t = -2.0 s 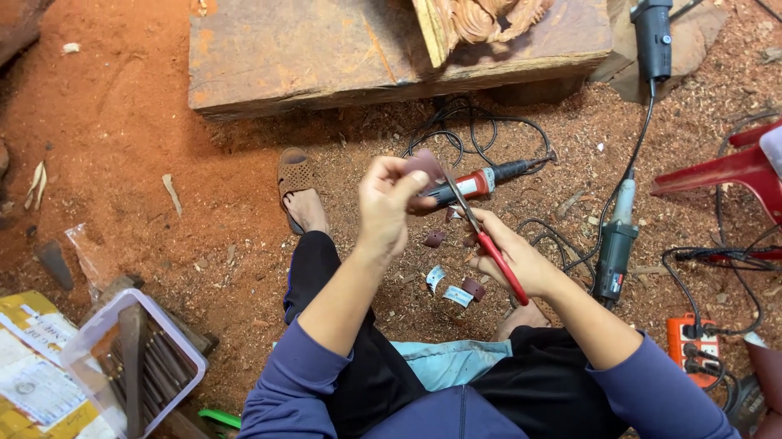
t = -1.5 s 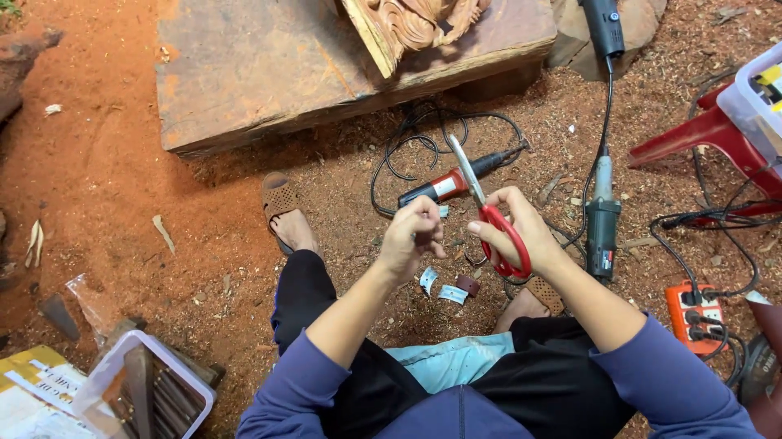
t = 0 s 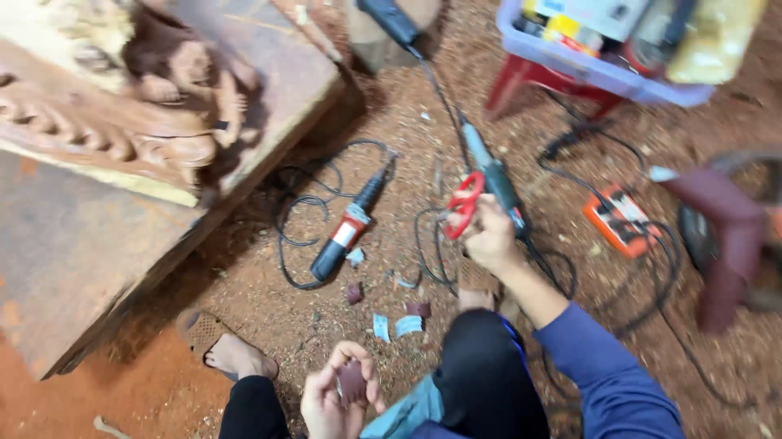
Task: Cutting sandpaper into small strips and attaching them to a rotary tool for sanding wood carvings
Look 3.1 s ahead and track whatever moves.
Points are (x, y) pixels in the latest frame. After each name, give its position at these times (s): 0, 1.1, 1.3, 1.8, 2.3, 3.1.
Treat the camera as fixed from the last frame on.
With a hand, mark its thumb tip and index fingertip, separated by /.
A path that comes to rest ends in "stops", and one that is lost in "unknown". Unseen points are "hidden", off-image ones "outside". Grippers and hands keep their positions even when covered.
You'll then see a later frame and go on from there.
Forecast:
red-handled scissors: (464, 205) outside outside outside outside hidden
small maroon sandpaper square: (352, 382) (374, 328) (357, 283) (340, 394) (359, 369) (405, 294)
left hand: (329, 365)/(363, 354) (364, 331)/(360, 323) (361, 305)/(344, 284) (352, 419)/(338, 376) (374, 376)/(356, 348) (370, 358)/(368, 341)
right hand: (453, 218)/(456, 201) (430, 173)/(423, 163) (396, 294)/(383, 284) (350, 395)/(344, 396) (356, 378)/(347, 366) (412, 303)/(413, 289)

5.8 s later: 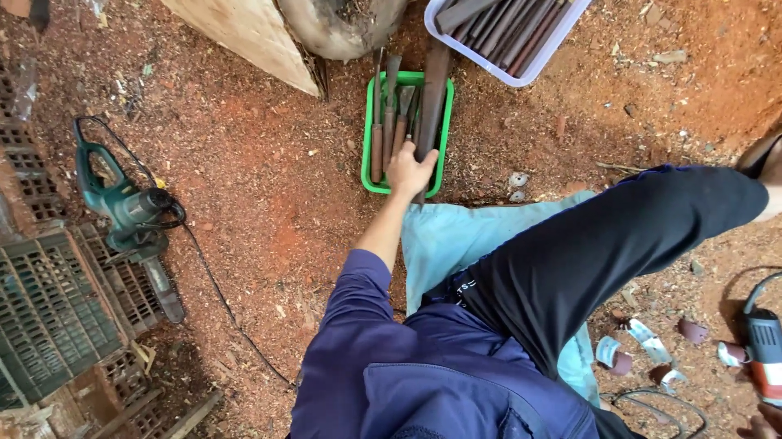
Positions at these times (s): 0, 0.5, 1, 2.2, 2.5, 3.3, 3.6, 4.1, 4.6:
long dark wooden mallet stick: (431, 110) (407, 60) (404, 125) stops
left hand: (440, 154)/(421, 154) (406, 106)/(387, 101) (421, 150)/(399, 134) (392, 145)/(392, 140) (392, 142)/(391, 147) (423, 155)/(400, 162) (419, 154)/(396, 163) (415, 156)/(395, 161) (696, 178)/(689, 186)

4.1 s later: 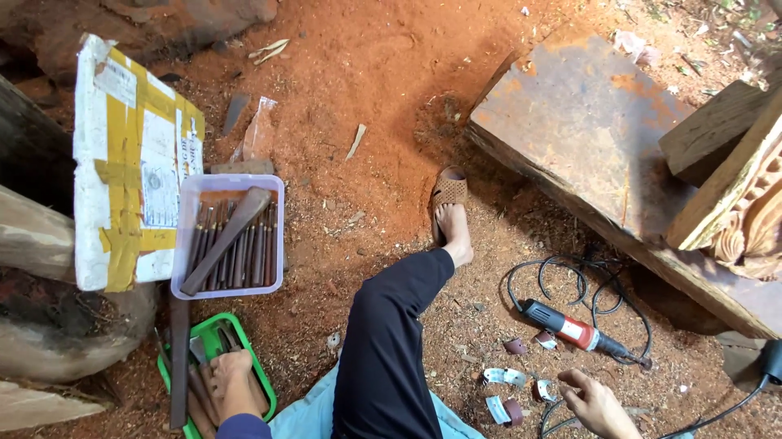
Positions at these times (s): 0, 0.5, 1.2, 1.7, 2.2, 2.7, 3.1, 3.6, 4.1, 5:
red and black rotary tool: (578, 333) (578, 333) (578, 333) (578, 333) (578, 333) (578, 333) (578, 333) (578, 333) (560, 339) (394, 437)
worn pinkish sandpaper scrap: (646, 363) (646, 363) (646, 363) (646, 363) (646, 363) (646, 363) (646, 363) (646, 363) (610, 377) (494, 423)
left hand: (233, 352)/(218, 370) (426, 236)/(429, 241) (457, 212)/(461, 210) (465, 211)/(469, 209) (211, 327)/(207, 338) (173, 351)/(163, 344) (467, 354)/(468, 344) (584, 353)/(593, 332) (553, 355)/(583, 342) outside/(425, 403)
right hand: (562, 389)/(559, 381) (554, 396)/(551, 387) (529, 414)/(527, 402) (524, 416)/(522, 404) (515, 396)/(512, 382) (515, 400)/(512, 385) (505, 376)/(505, 344) outside outside outside

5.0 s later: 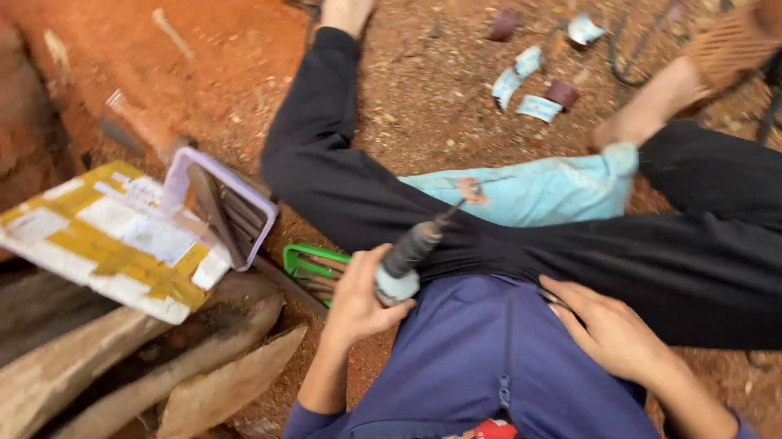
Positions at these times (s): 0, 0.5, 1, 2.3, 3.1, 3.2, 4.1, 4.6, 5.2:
red and black rotary tool: (396, 278) (418, 278) (415, 283) (418, 280) (422, 282) (419, 282) (410, 289) (411, 279) (411, 279)
small flat metal blade: (550, 296) (588, 259) (578, 306) (601, 212) (543, 202) (539, 203) (525, 204) (523, 193) (511, 182)
worn pinkish sandpaper scrap: (470, 190) (532, 184) (516, 176) (497, 174) (512, 188) (509, 190) (504, 205) (497, 193) (493, 183)
left hand: (405, 300)/(390, 242) (431, 290)/(429, 237) (477, 365)/(522, 332) (503, 185)/(500, 173) (522, 210)/(515, 187) (518, 208)/(517, 189) (496, 197)/(525, 197) (491, 173)/(524, 163) (493, 167)/(494, 186)
right hand: (561, 315)/(548, 287) (590, 288)/(586, 272) (578, 343)/(557, 320) (596, 235)/(593, 217) (562, 218)/(559, 206) (560, 218)/(556, 206) (547, 218)/(538, 203) (536, 214)/(527, 198) (522, 203)/(509, 188)

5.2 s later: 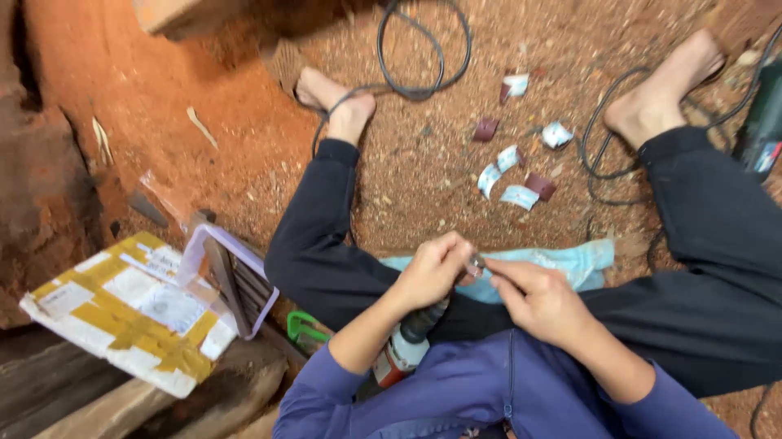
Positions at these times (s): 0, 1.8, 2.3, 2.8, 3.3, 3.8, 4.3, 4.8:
red and black rotary tool: (401, 354) hidden (381, 366) (400, 330) (417, 298) (376, 347) stops
small flat metal blade: (485, 267) hidden hidden hidden (566, 129) stops
worn pinkish sandpaper scrap: (472, 263) hidden hidden (438, 271) (463, 249) (452, 260) (459, 264) (464, 258)
left hand: (472, 247)/(475, 263) (472, 236)/(470, 242) (459, 280)/(458, 265) (409, 306)/(412, 297) unknown
right hand: (501, 281)/(488, 266) (520, 231)/(521, 213) (572, 179)/(579, 174) (460, 256)/(466, 263) (472, 239)/(476, 246) (464, 255)/(461, 254) (467, 257)/(471, 262) (472, 252)/(468, 252)

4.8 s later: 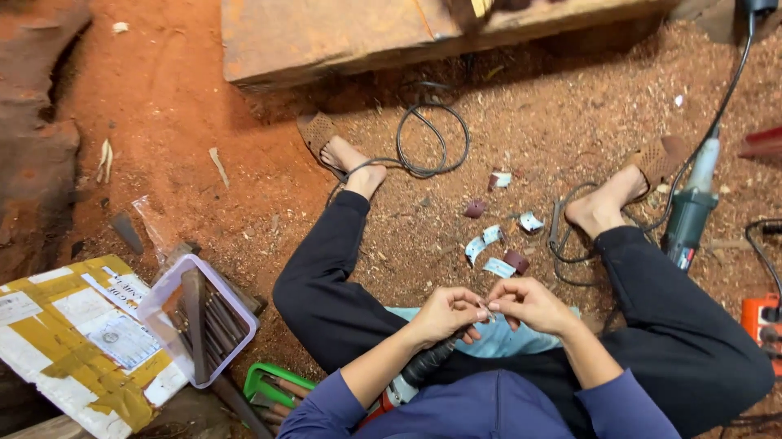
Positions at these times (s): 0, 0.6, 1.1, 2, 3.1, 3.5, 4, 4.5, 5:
worn pinkish sandpaper scrap: (487, 311) (491, 315) (493, 316) (493, 321) (484, 320) (484, 320) (485, 328) (491, 334) hidden
left hand: (484, 313)/(481, 306) (487, 324)/(493, 302) (486, 324)/(495, 305) (484, 327)/(492, 306) (479, 327)/(489, 306) (476, 324)/(487, 303) (477, 332)/(483, 321) (483, 334)/(489, 323) (487, 326)/(490, 323)
right hand: (494, 307)/(491, 306) (502, 314)/(493, 306) (504, 315)/(499, 311) (509, 312)/(499, 303) (512, 302)/(507, 299) (491, 309)/(492, 320) (492, 318)/(496, 320) (496, 321)/(497, 321) (513, 328)/(521, 329)

